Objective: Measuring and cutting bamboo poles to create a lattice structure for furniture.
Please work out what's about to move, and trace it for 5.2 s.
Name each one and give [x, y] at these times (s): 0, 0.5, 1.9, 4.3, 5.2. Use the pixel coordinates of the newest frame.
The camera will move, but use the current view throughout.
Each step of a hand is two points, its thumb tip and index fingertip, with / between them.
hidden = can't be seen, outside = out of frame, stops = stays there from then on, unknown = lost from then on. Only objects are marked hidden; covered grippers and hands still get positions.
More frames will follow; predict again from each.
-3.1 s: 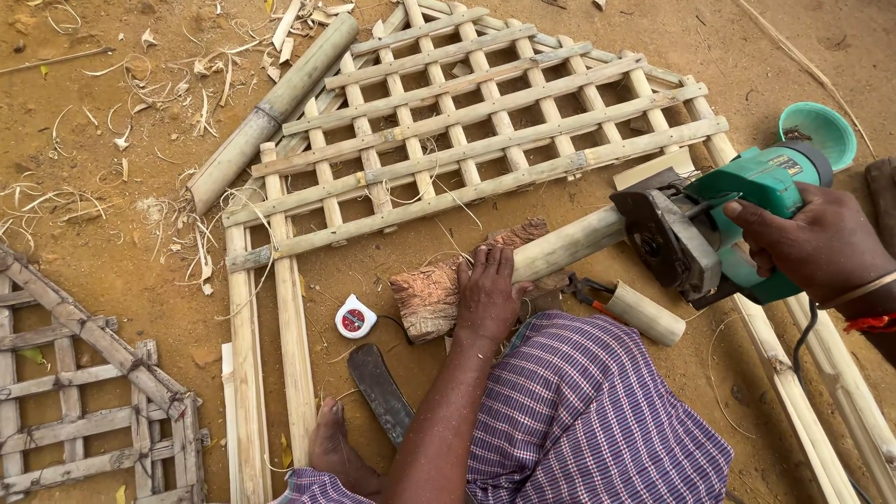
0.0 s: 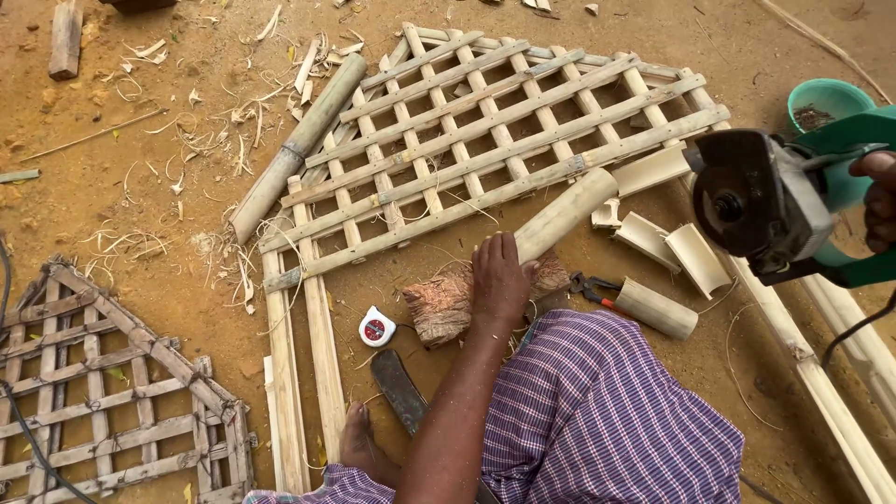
green electric circular saw: [791, 196] [692, 193] [647, 204] hidden hidden
half-round bamboo piece: [557, 220] [554, 224] [546, 233] [465, 228] [308, 373]
bunch of bamboo shavings: hidden hidden hidden [543, 313] [497, 352]
left hand: [539, 265]/[508, 234] [541, 264]/[514, 229] [552, 264]/[524, 227] [482, 248]/[465, 216] [305, 366]/[308, 346]
right hand: [852, 167]/[840, 180] [721, 169]/[734, 190] [647, 189]/[680, 215] [749, 275]/[749, 261] [468, 363]/[478, 345]

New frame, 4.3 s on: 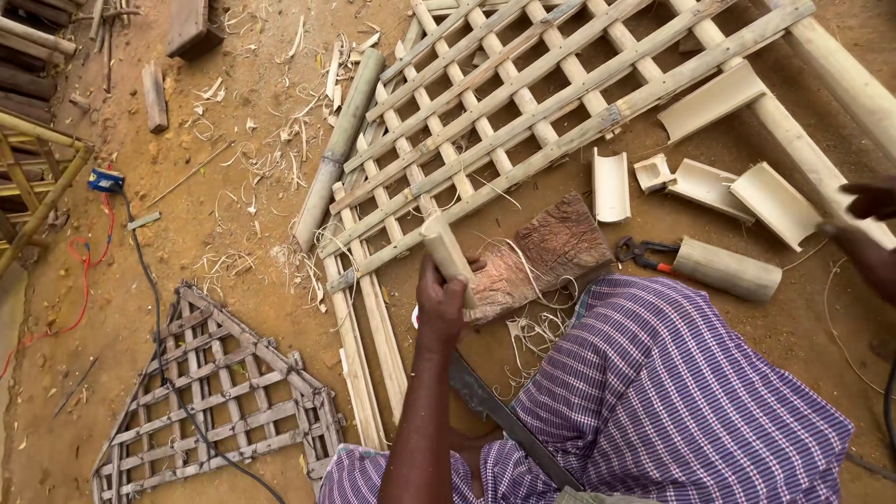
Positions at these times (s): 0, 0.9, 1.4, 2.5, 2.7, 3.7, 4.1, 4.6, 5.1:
half-round bamboo piece: [447, 256] [298, 428] [314, 409] [342, 367] [315, 373] [382, 374] [453, 325] [428, 327] [423, 330]
dark steel machete: [501, 413] [501, 413] [501, 413] [501, 413] [501, 413] [577, 241] [664, 275] [498, 299] [499, 300]
bunch of bamboo shavings: [535, 336] [521, 359] outside hidden hidden hidden hidden hidden hidden
left hand: [462, 277]/[449, 241] [332, 386]/[340, 365] [327, 376]/[340, 368] [377, 344]/[383, 330] [359, 347]/[365, 333] [409, 344]/[413, 332] [468, 307]/[471, 294] [470, 311]/[468, 295] [464, 311]/[464, 298]
right hand: [831, 270]/[836, 249] [500, 367]/[510, 349] outside unknown

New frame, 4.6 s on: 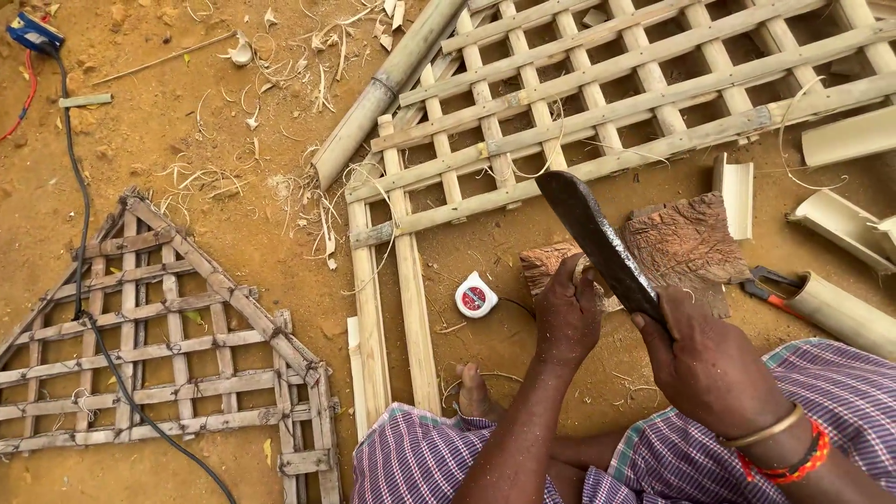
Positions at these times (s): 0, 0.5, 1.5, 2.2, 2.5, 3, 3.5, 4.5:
half-round bamboo piece: [584, 273] [584, 274] [628, 274] [625, 277] [674, 223] [674, 223] [668, 202] [580, 288]
dark steel machete: [616, 266] [611, 270] [641, 275] [638, 287] [651, 288] [795, 315] [849, 271] [605, 305]
left hand: [593, 272]/[590, 254] [590, 270]/[591, 256] [612, 272]/[609, 263] [598, 275]/[597, 266] [585, 281]/[573, 269] [557, 284]/[541, 282] [612, 187]/[613, 187] [582, 279]/[575, 261]
right hand: [633, 320]/[655, 315] [633, 327]/[657, 321] [658, 327]/[676, 324] [646, 336]/[662, 336] [656, 346]/[672, 335] [716, 316]/[716, 330] [740, 304]/[746, 306] [626, 329]/[643, 327]

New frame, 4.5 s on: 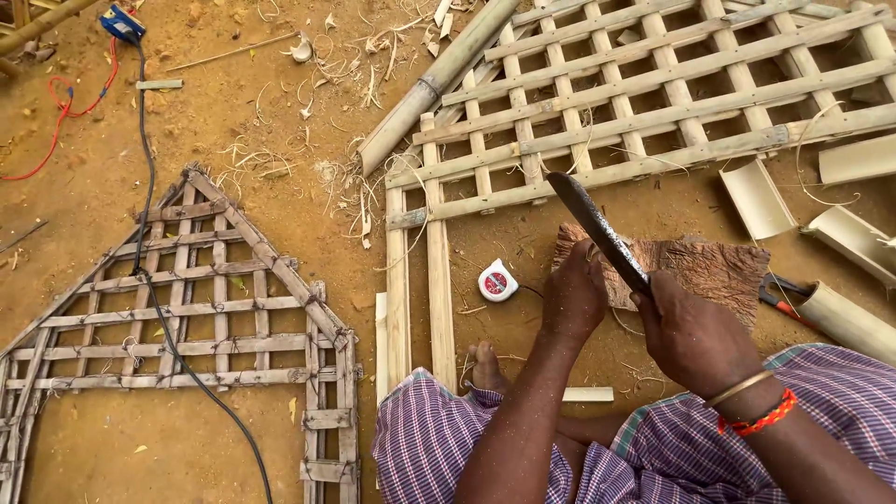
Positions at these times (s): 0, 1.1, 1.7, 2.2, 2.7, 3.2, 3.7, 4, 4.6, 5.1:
half-round bamboo piece: [594, 252] [604, 243] [625, 260] [649, 290] [697, 318] [598, 250] [537, 266] [556, 274] [565, 267] [549, 250]
dark steel machete: [612, 249] [611, 229] [620, 263] [687, 294] [668, 265] [835, 273] [833, 202] [755, 227] [781, 220] [755, 219]
bark-covered wood slab: [669, 273] [669, 273] [669, 273] [669, 273] [669, 273] [690, 290] [645, 236] [659, 229] [657, 227] [653, 295]
narrow bamboo strip: hidden hidden hidden [614, 285] [536, 302] stops
left hand: [599, 257]/[593, 240] [600, 261]/[596, 241] [601, 262]/[601, 245] [603, 303]/[600, 301] [646, 331]/[609, 288] [603, 243]/[593, 243] [526, 246]/[534, 258] [540, 254]/[548, 265] [554, 249]/[561, 258] [541, 236]/[548, 241]
right hand: [637, 299]/[655, 298] [643, 299]/[659, 304] [653, 317]/[662, 316] [661, 343]/[686, 331] [655, 318]/[664, 310] [786, 291]/[799, 307] [766, 245]/[770, 229] [711, 261]/[711, 257] [742, 246]/[744, 250] [737, 219]/[761, 242]

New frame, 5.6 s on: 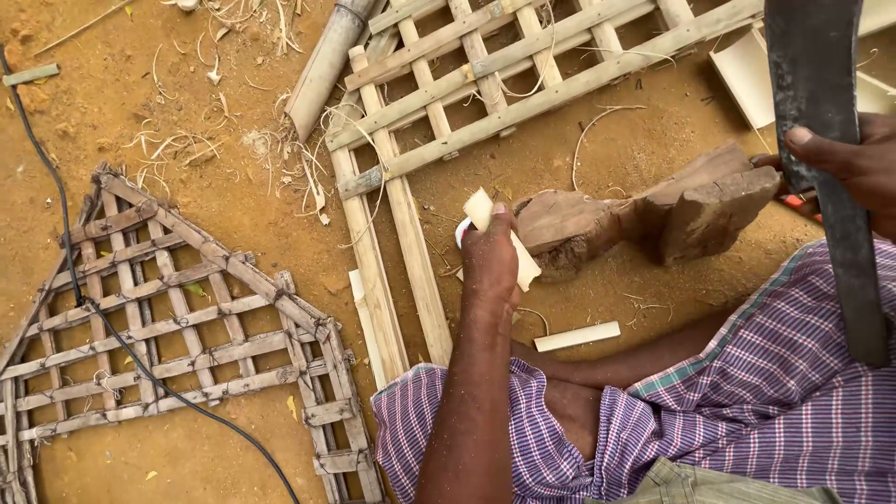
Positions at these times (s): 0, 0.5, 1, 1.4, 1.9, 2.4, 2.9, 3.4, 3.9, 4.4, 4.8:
half-round bamboo piece: [501, 238] [495, 183] [511, 213] [565, 193] [616, 174] [612, 192] [617, 195] [622, 195] [632, 182] [629, 191] [627, 215]
dark steel machete: [826, 140] [762, 104] [802, 129] [695, 234] [701, 187] [647, 167] [638, 171] [644, 171] [668, 164] [655, 173] [662, 205]
bark-covered wood slab: [616, 224] [579, 173] [596, 223] stops
brown wooden block: [717, 213] [676, 125] [702, 147] stops
left hand: [502, 211]/[513, 226] [514, 182]/[513, 189] [534, 220]/[536, 219] [599, 199]/[606, 190] [643, 183]/[648, 171] [636, 198]/[640, 184] [640, 194]/[649, 189] [638, 198]/[645, 176] [653, 211]/[645, 187] [654, 220]/[640, 213] [649, 214]/[640, 203]
right hand: [793, 139]/[787, 155] [735, 101]/[744, 126] [764, 129]/[759, 136] [703, 294]/[716, 307] [712, 261]/[732, 258] [669, 231]/[690, 224] [668, 236]/[692, 233] [673, 244]/[697, 234] [691, 251]/[711, 244] [691, 258]/[711, 245] [684, 276]/[697, 263]

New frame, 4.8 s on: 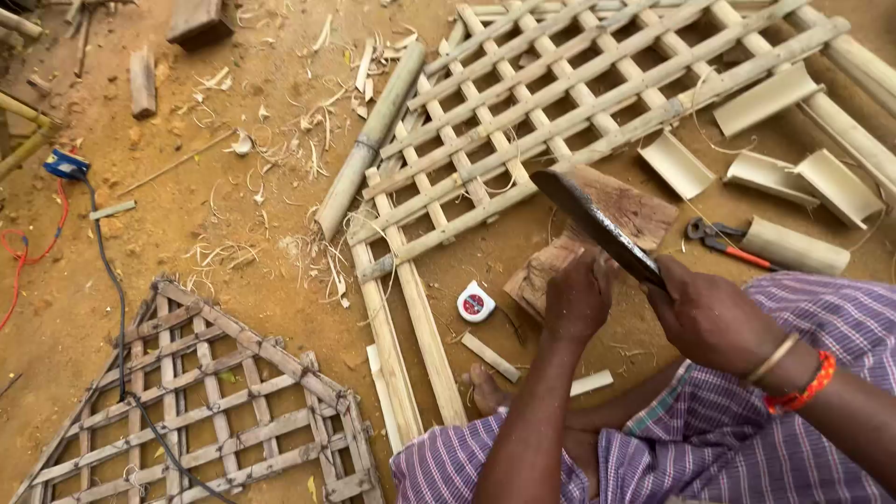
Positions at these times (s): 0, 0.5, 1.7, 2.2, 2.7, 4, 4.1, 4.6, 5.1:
half-round bamboo piece: [599, 260] [587, 222] [585, 316] [562, 336] stops
dark steel machete: [610, 238] [616, 222] [631, 300] [631, 300] [631, 300] [635, 261] [593, 253] [542, 258] [541, 249]
short bamboo tube: [795, 248] [795, 248] [795, 248] [781, 242] [771, 237] [543, 261] [539, 258] [544, 260] [535, 262]
narrow bamboo strip: hidden hidden [496, 324] [525, 330] [554, 335] [555, 356] stops
left hand: [607, 251]/[600, 244] [599, 245]/[592, 252] [502, 329]/[506, 334] [543, 369]/[538, 352] [543, 336]/[525, 340] [537, 259]/[532, 248] stops
right hand: [642, 297]/[653, 286] [650, 284]/[657, 273] [601, 303]/[607, 299] [703, 216]/[717, 209] [742, 238]/[763, 216] [640, 308]/[650, 300] [632, 311]/[641, 298] [595, 305]/[606, 295] [591, 301]/[608, 296]

